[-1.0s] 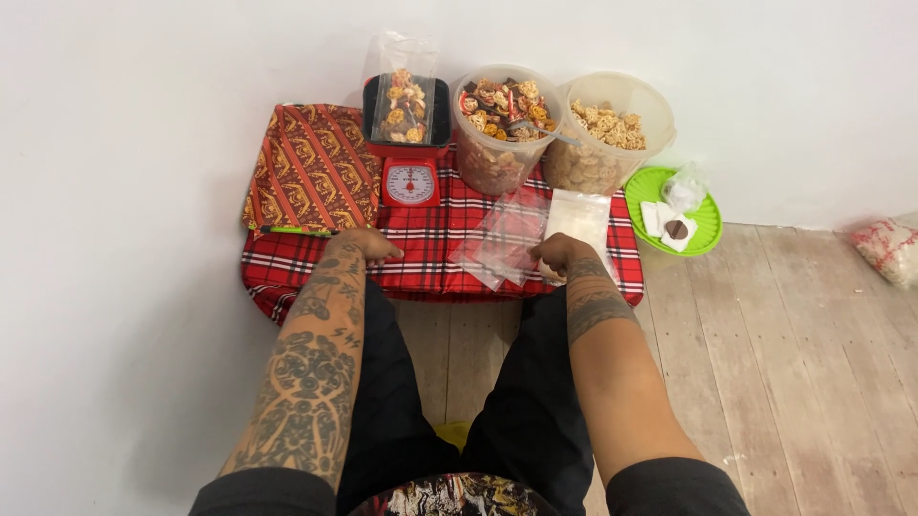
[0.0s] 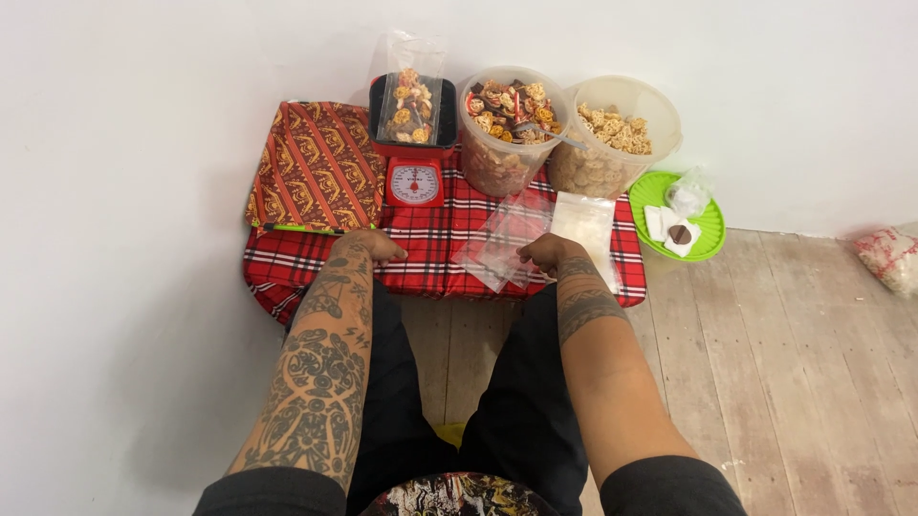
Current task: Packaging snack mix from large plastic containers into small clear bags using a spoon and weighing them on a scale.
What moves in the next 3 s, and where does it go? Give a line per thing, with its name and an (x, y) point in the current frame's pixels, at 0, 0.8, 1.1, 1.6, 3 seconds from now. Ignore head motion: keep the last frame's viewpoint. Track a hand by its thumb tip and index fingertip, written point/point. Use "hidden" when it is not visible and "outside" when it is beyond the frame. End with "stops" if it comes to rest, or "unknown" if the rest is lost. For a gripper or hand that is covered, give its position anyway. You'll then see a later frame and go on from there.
left hand: (406, 260)/(389, 266) (408, 260)/(391, 268) (416, 256)/(398, 264) (446, 239)/(436, 233) (420, 101)/(392, 82)
right hand: (523, 259)/(525, 263) (527, 252)/(526, 260) (529, 256)/(529, 261) (503, 228)/(502, 234) (438, 121)/(438, 106)

